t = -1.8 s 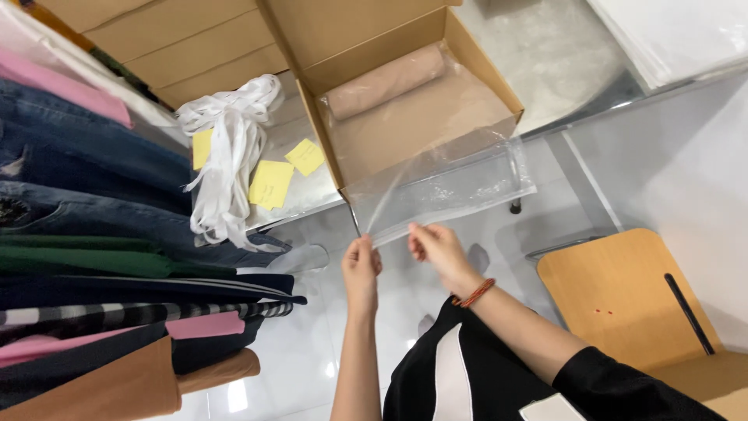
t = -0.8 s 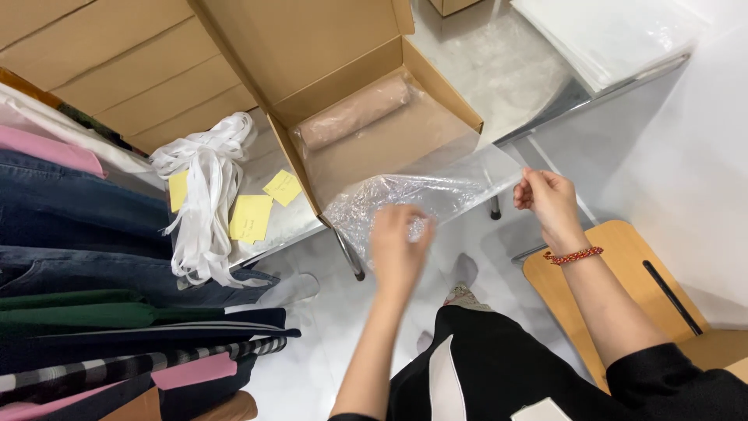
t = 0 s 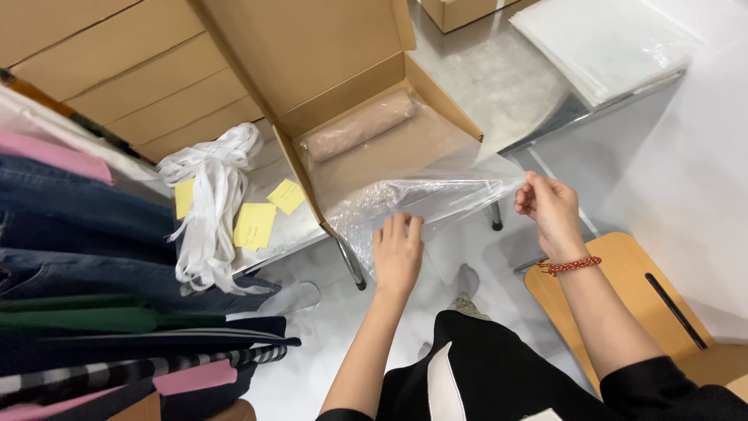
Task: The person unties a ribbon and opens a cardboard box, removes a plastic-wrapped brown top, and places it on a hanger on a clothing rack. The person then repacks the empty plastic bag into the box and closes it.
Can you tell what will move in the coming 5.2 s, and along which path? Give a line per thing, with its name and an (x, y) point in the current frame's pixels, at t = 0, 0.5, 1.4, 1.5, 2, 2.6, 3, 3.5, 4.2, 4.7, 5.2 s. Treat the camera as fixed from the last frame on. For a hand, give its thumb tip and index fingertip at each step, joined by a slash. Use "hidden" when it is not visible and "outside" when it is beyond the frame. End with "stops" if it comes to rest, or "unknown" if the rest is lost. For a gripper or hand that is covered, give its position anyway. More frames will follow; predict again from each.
clear plastic zip bag: (400, 181) (399, 173) (421, 176) (423, 178) (419, 166) (390, 101) (335, 130) (349, 129) (364, 145) (347, 144) (347, 144)
light brown top with pink label: (360, 126) (360, 126) (360, 126) (360, 126) (356, 110) (291, 17) (332, 58) (485, 63) (469, 78) (253, 247) outside
left hand: (413, 235)/(417, 226) (383, 231)/(377, 235) (331, 164)/(327, 184) (314, 150)/(316, 175) (291, 141)/(301, 160) (273, 107)/(277, 121) (240, 135)/(229, 143) (252, 167)/(243, 172) (292, 183)/(256, 217) unknown
right hand: (528, 173)/(525, 189) (447, 213)/(437, 218) (372, 138)/(379, 148) (371, 129)/(380, 146) (359, 119)/(379, 134) (325, 83)/(336, 89) (359, 117)/(360, 113) (499, 110)/(496, 107) (495, 129)/(495, 89) (340, 230)/(319, 207) (256, 376)/(226, 366)

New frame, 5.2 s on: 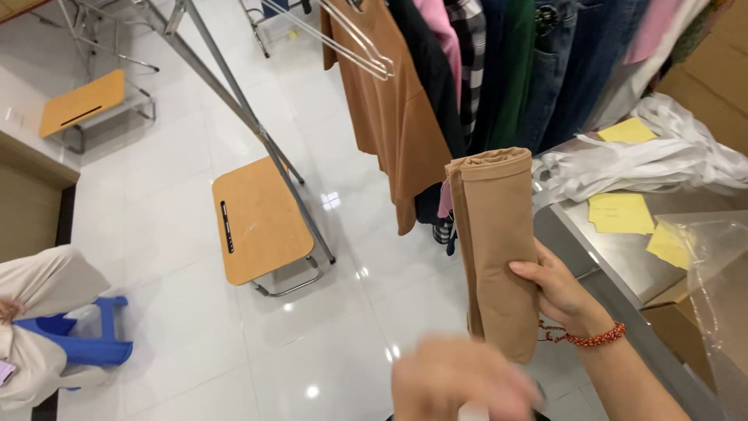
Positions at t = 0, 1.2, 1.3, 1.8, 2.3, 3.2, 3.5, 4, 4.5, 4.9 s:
light brown top with pink label: (497, 251) (344, 283) (333, 280) (377, 287) (376, 295) (362, 281) (366, 273) (353, 263) (353, 298) (321, 261)
left hand: outside/(516, 412) (284, 229)/(295, 236) (263, 233)/(274, 239) (352, 277)/(345, 267) (348, 251)/(350, 240) (311, 268)/(306, 266) (347, 308)/(341, 264) (347, 234)/(359, 225) (331, 217)/(340, 202) (306, 218)/(308, 189)
right hand: (510, 264)/(505, 231) (394, 259)/(381, 272) (379, 280)/(382, 278) (391, 274)/(382, 273) (397, 269)/(403, 248) (383, 261)/(385, 247) (402, 254)/(405, 243) (365, 259)/(384, 207) (341, 223)/(354, 236) (326, 209)/(322, 206)

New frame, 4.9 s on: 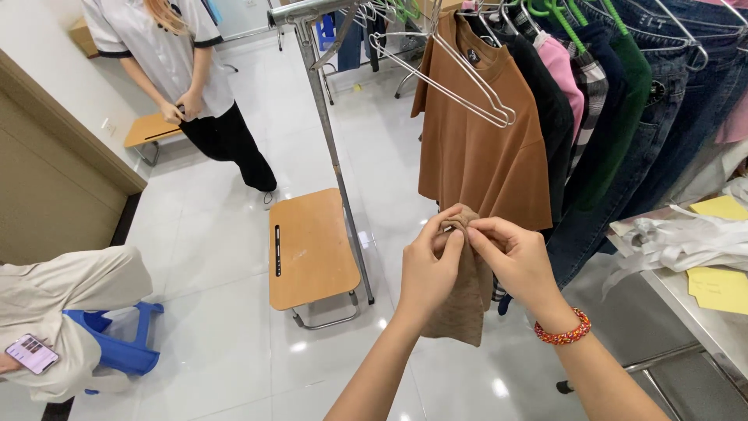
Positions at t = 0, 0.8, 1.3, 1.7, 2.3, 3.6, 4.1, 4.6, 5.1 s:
light brown top with pink label: (460, 281) (447, 274) (472, 267) (480, 232) (424, 140) (443, 202) (449, 297) (440, 329) (412, 297)
silver wire hanger: (446, 70) (446, 70) (446, 70) (446, 70) (450, 76) (522, 96) (569, 183) (467, 244) (463, 244)
left hand: (460, 236)/(460, 209) (395, 224)/(399, 199) (388, 204)/(392, 202) (395, 171)/(403, 172) (425, 98)/(429, 97) (446, 160)/(451, 162) (448, 242)/(452, 245) (429, 264)/(434, 260) (358, 279)/(355, 271)
right hand: (469, 232)/(462, 229) (496, 214)/(497, 218) (553, 194)/(559, 199) (523, 198)/(534, 206) (438, 38)/(440, 36) (538, 81)/(534, 71) (599, 180)/(590, 198) (475, 226)/(476, 239) (476, 227)/(473, 235)

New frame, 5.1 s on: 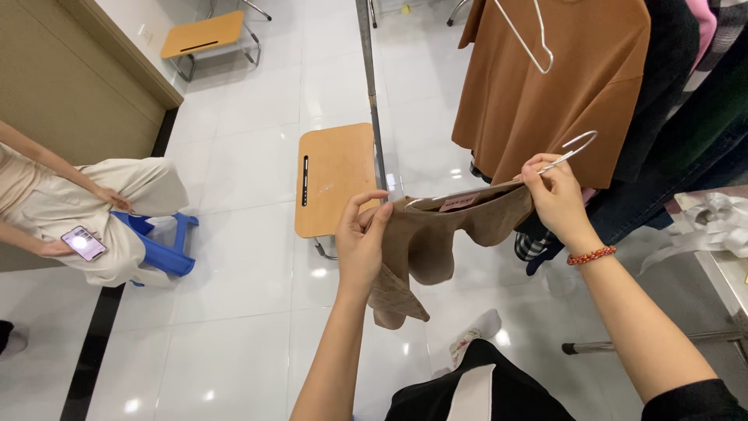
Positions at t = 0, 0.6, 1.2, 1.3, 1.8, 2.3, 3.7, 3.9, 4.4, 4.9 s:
light brown top with pink label: (438, 234) (456, 243) (439, 242) (438, 245) (490, 236) (435, 240) (589, 162) (558, 84) (513, 88) (534, 84)
silver wire hanger: (503, 187) (504, 186) (496, 186) (495, 184) (478, 196) (433, 183) outside outside outside outside
left hand: (384, 208)/(382, 199) (377, 204)/(373, 188) (371, 204)/(376, 191) (376, 214)/(379, 199) (401, 212)/(407, 207) (356, 193)/(363, 188) (491, 113)/(498, 88) (490, 99)/(497, 72) (494, 108)/(480, 110) (554, 177)/(543, 175)
right hand: (523, 169)/(517, 178) (526, 161)/(526, 173) (521, 160)/(522, 176) (522, 158)/(517, 176) (469, 180)/(468, 189) (557, 214)/(582, 224) (666, 82)/(659, 78) outside (555, 10)/outside (586, 158)/(591, 141)

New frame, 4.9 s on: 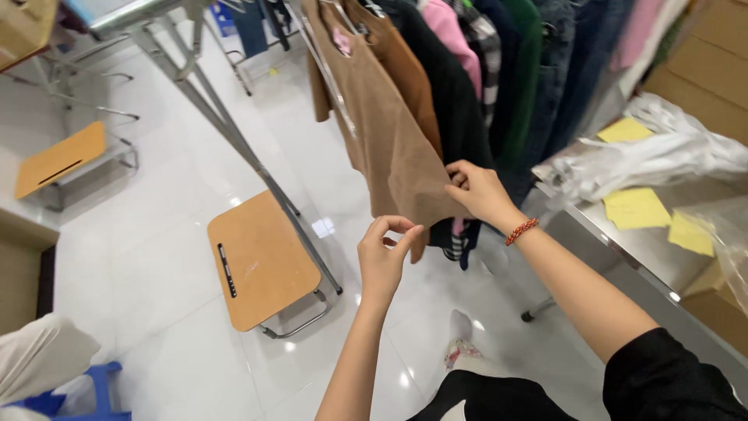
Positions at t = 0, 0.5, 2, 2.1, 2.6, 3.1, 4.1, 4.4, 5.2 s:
clear plastic zip bag: (722, 243) (722, 243) outside outside outside outside outside outside outside
light brown top with pink label: (386, 134) (402, 150) stops
left hand: (421, 228)/(412, 229) (624, 301)/(618, 297) (690, 260)/(695, 263) (681, 270)/(683, 270) (679, 288)/(659, 280) (687, 315)/(686, 306) (681, 280)/(678, 286) (613, 287)/(613, 288) (592, 280)/(584, 265)
right hand: (449, 188)/(447, 171) (679, 349)/(679, 340) outside outside outside outside outside outside (699, 284)/(688, 286)

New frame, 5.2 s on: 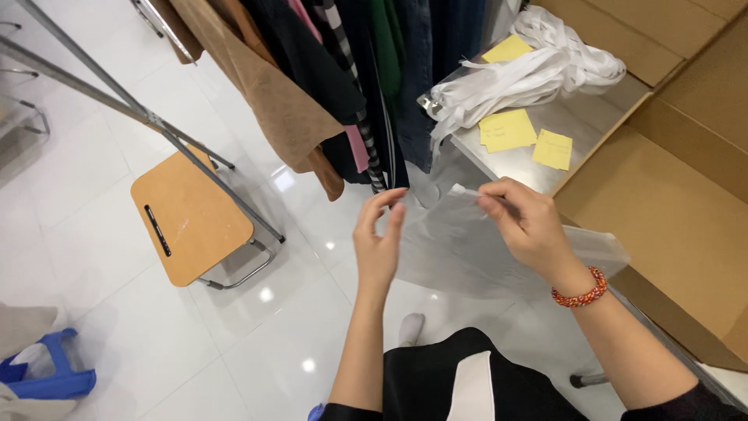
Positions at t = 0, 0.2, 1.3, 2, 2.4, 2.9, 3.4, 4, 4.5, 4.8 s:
clear plastic zip bag: (491, 246) (453, 237) (406, 237) (352, 213) (331, 223) (354, 221) (393, 214) (405, 226) (423, 191) (454, 184)
left hand: (401, 203)/(398, 190) (425, 189)/(427, 192) (380, 187)/(382, 195) (212, 176)/(227, 186) (243, 151)/(254, 155) (231, 168)/(241, 172) (235, 180)/(301, 186) (306, 183)/(320, 162) (300, 157)/(307, 176) (341, 193)/(317, 106)
right hand: (482, 197)/(477, 199) (452, 192)/(446, 194) (375, 190)/(387, 198) (485, 158)/(470, 163) (412, 203)/(405, 195) (448, 188)/(423, 205) (474, 149)/(452, 162) (513, 194)/(497, 173) (586, 152)/(572, 167) (581, 169)/(600, 121)

